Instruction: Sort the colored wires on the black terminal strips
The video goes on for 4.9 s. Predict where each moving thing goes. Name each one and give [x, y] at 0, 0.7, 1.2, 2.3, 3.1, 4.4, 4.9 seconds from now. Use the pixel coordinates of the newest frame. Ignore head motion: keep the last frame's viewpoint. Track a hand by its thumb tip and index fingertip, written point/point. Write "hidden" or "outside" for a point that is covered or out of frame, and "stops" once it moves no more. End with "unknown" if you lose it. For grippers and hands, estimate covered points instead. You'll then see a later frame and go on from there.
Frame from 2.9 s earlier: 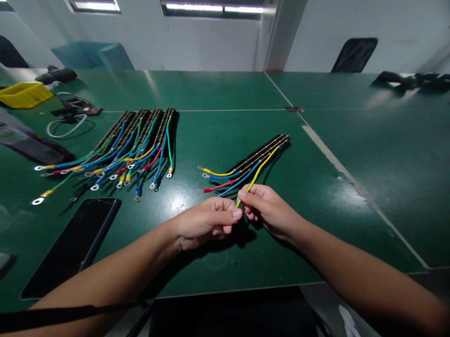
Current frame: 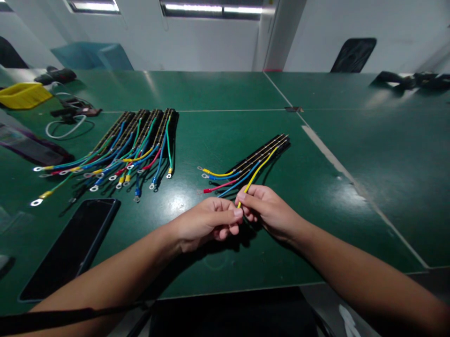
left hand: [245, 212]/[237, 223] [245, 218]/[232, 214] [235, 212]/[229, 213] [232, 215]/[229, 216] [232, 213]/[231, 216] [232, 213]/[229, 213] [229, 210]/[225, 209]

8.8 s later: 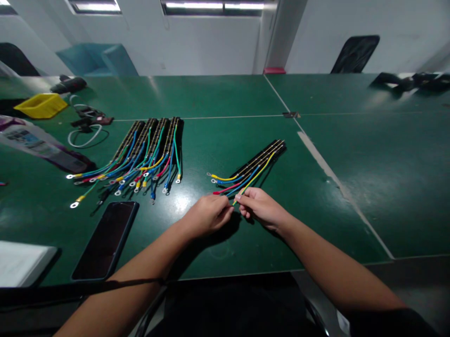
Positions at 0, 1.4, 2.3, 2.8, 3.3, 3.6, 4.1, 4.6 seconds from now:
left hand: [232, 210]/[226, 213] [239, 207]/[239, 216] [238, 209]/[237, 217] [238, 208]/[236, 217] [239, 209]/[234, 218] [240, 208]/[238, 219] [239, 208]/[237, 218] [239, 207]/[234, 217]
right hand: [233, 197]/[239, 202] [238, 188]/[243, 200] [239, 189]/[242, 200] [238, 189]/[244, 202] [237, 192]/[242, 201] stops

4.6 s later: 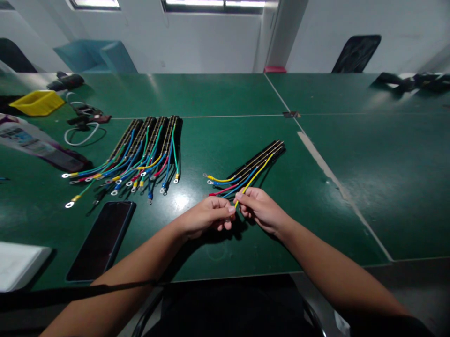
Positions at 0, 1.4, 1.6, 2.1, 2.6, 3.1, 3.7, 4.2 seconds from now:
left hand: [237, 208]/[232, 218] [231, 215]/[228, 215] stops

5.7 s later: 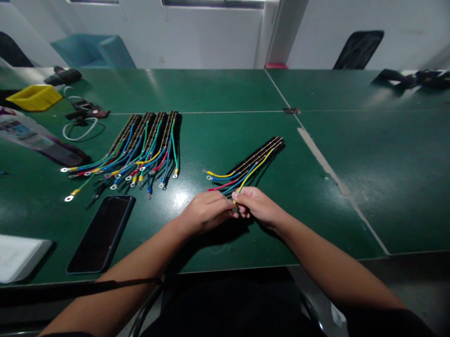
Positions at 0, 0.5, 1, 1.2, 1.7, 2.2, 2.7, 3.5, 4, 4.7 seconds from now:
left hand: [233, 214]/[236, 211] [236, 214]/[233, 213] [237, 212]/[232, 212] [235, 211]/[231, 212] [235, 214]/[231, 212] [233, 209]/[229, 215] [233, 209]/[230, 214] [235, 209]/[232, 215] [233, 200]/[236, 209] [235, 203]/[233, 209]

